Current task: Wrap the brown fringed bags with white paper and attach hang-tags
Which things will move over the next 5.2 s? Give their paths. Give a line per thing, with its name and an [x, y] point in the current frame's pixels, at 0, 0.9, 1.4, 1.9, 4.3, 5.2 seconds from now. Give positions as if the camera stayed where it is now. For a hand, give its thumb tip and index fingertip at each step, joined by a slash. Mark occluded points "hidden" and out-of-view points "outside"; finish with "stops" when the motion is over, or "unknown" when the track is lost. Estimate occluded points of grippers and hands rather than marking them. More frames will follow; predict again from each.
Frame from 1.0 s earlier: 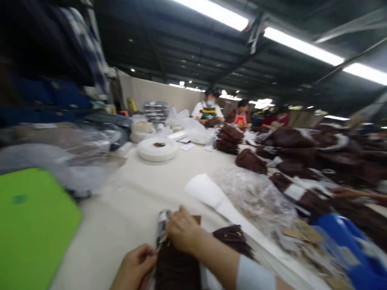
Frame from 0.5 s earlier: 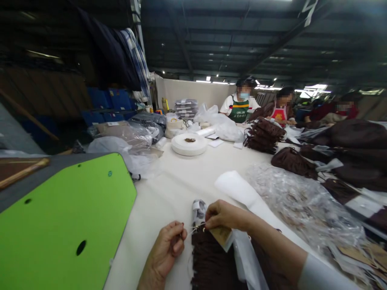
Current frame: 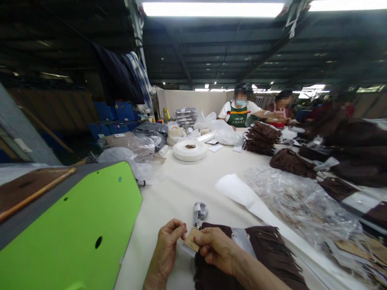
bundle of brown fringed bags with plastic band: [247, 256] [247, 256] [247, 256] [247, 256] hidden [243, 243]
left hand: [186, 223]/[183, 230] [187, 238]/[186, 236] unknown
right hand: [194, 240]/[194, 236] [197, 245]/[194, 238] [209, 224]/[205, 221] [199, 215]/[186, 210] [225, 237]/[227, 227] [215, 238]/[207, 233]

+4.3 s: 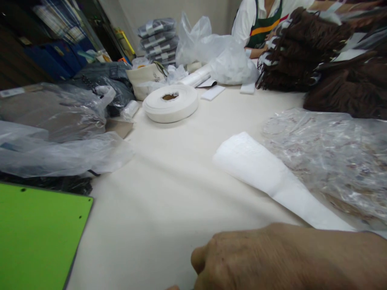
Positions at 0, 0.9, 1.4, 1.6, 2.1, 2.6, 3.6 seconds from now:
right hand: outside [210, 284]/[196, 260] [268, 257]/[264, 253] outside/[271, 275] outside outside outside

